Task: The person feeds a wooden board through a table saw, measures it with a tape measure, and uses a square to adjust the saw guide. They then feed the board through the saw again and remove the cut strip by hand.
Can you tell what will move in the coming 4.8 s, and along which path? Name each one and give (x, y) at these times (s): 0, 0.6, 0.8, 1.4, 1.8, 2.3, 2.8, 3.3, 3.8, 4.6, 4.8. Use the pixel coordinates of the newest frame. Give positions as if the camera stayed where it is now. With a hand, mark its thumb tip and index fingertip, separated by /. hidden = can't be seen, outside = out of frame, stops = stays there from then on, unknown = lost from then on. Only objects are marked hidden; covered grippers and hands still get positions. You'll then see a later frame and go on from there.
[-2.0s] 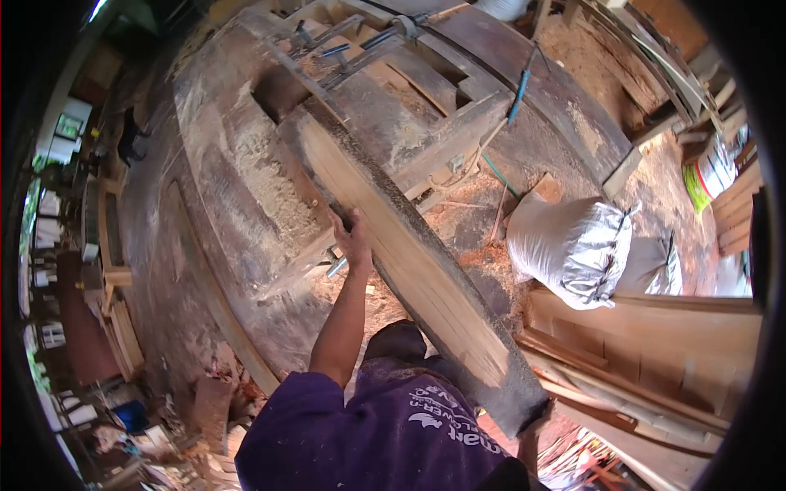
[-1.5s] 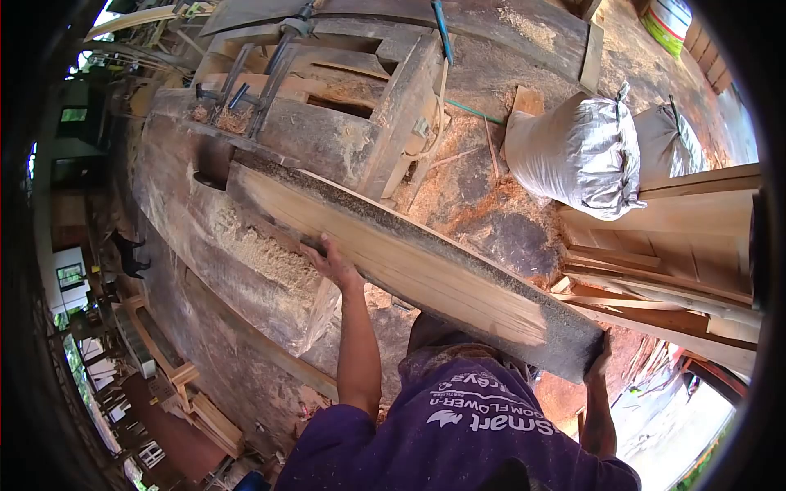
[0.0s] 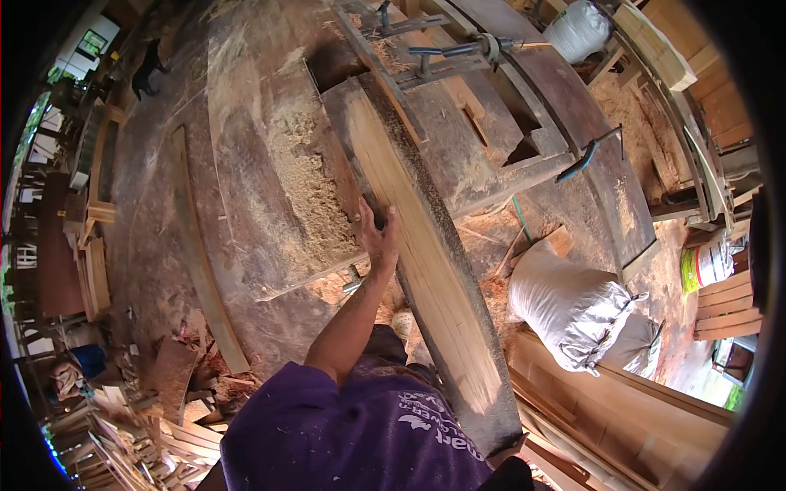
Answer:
long wooden board with dark edges: (420, 252) (419, 241) (417, 238) (412, 230) (412, 224) (413, 223) (419, 232) (412, 220) (403, 211) (398, 200) (398, 203)
left hand: (395, 207)/(361, 199) (389, 197)/(357, 188) (388, 193)/(356, 185) (383, 182)/(351, 175) (381, 175)/(349, 169) (379, 171)/(347, 165) (407, 223)/(365, 207) (400, 211)/(360, 197) (394, 192)/(354, 182) (384, 170)/(344, 161) (380, 166)/(342, 158)
right hand: (532, 433)/(518, 422) (528, 430)/(509, 418) (528, 430)/(511, 419) (530, 420)/(514, 407) (529, 418)/(515, 406) (529, 413)/(509, 399) (529, 411)/(511, 397) (525, 405)/(506, 391) (523, 396)/(506, 387) (515, 382)/(498, 367) (515, 378)/(499, 363)

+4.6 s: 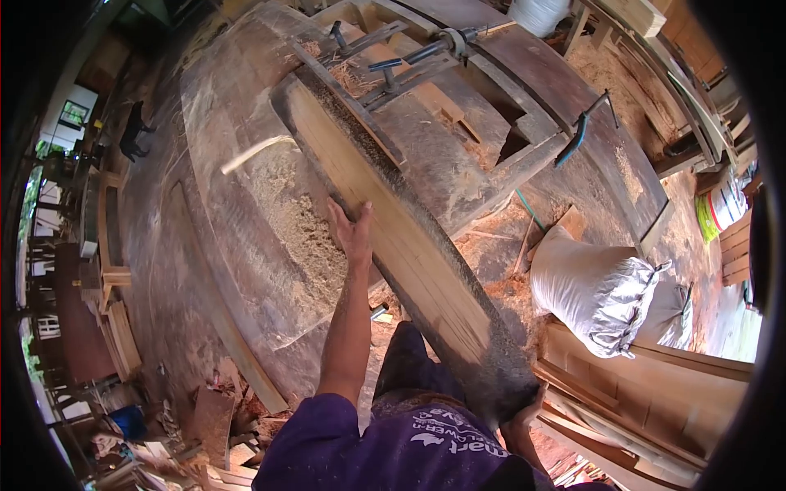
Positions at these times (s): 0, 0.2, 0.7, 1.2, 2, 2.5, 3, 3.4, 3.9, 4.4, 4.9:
long wooden board with dark edges: (391, 228) (391, 231) (392, 228) (389, 224) (383, 200) (373, 191) (363, 193) (369, 207) (369, 201) (358, 192) (348, 185)
left hand: (368, 201)/(329, 199) (364, 197)/(326, 195) (361, 194)/(322, 191) (408, 255)/(359, 242) unknown
right hand: (546, 386)/(527, 373) (545, 382)/(527, 369) (543, 375)/(524, 363) (527, 372)/(510, 362) (513, 348)/(503, 338) (507, 337)/(493, 326) (500, 325)/(483, 315) (495, 328)/(481, 319) (485, 329)/(476, 322) (473, 314)/(464, 308) (462, 301)/(456, 292)

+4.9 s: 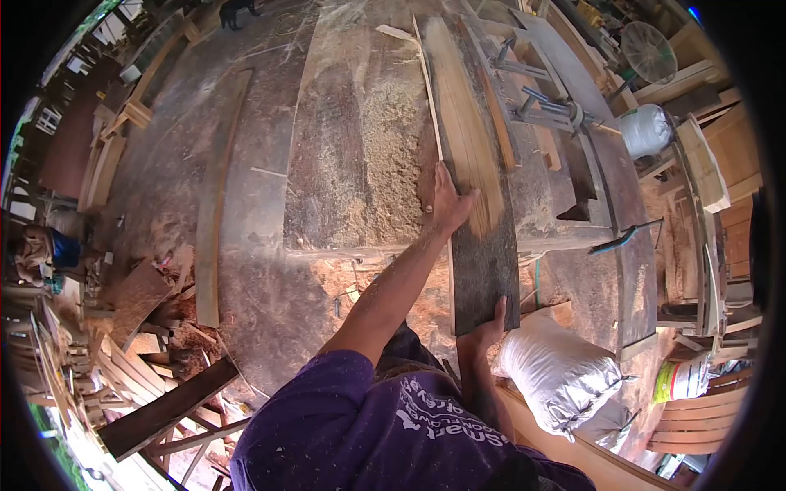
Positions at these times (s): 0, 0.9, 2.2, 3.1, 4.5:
long wooden board with dark edges: (470, 152) (465, 142) (455, 119) (453, 110) (445, 90)
left hand: (477, 192)/(438, 164) (456, 314)/(450, 243) (458, 254)/(449, 205) (460, 244)/(444, 199) (459, 208)/(430, 192)
right hand: (505, 298)/(494, 291) (503, 272)/(490, 260) (500, 228)/(488, 220) (495, 238)/(498, 209) (496, 199)/(492, 171)

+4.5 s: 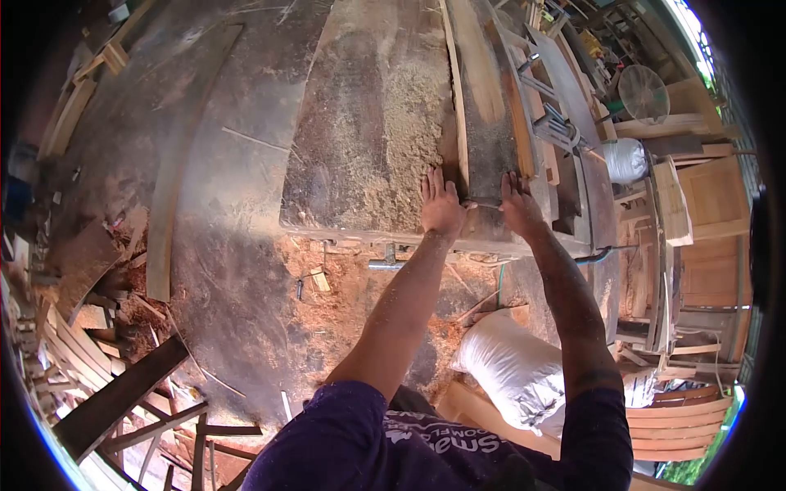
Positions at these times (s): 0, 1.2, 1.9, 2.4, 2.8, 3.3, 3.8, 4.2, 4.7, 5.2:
long wooden board with dark edges: (484, 88) (481, 75) (477, 67) (475, 60) (474, 54) (471, 50) (469, 45) (468, 47) (469, 44) (468, 26)
left hand: (474, 205)/(447, 184) (360, 173)/(340, 156) (359, 171)/(340, 157) (359, 170)/(341, 157) (361, 170)/(340, 156) (360, 170)/(340, 157) (360, 169)/(341, 156) (360, 168)/(341, 156) (360, 168)/(342, 155) (347, 152)/(332, 145)
right hand: (506, 202)/(509, 175) (504, 189)/(508, 155) (502, 172)/(506, 138) (501, 160)/(504, 128) (499, 152)/(504, 120) (499, 139)/(501, 109) (496, 127)/(499, 99) (497, 119)/(496, 91) (495, 113)/(494, 85) (490, 91)/(490, 68)

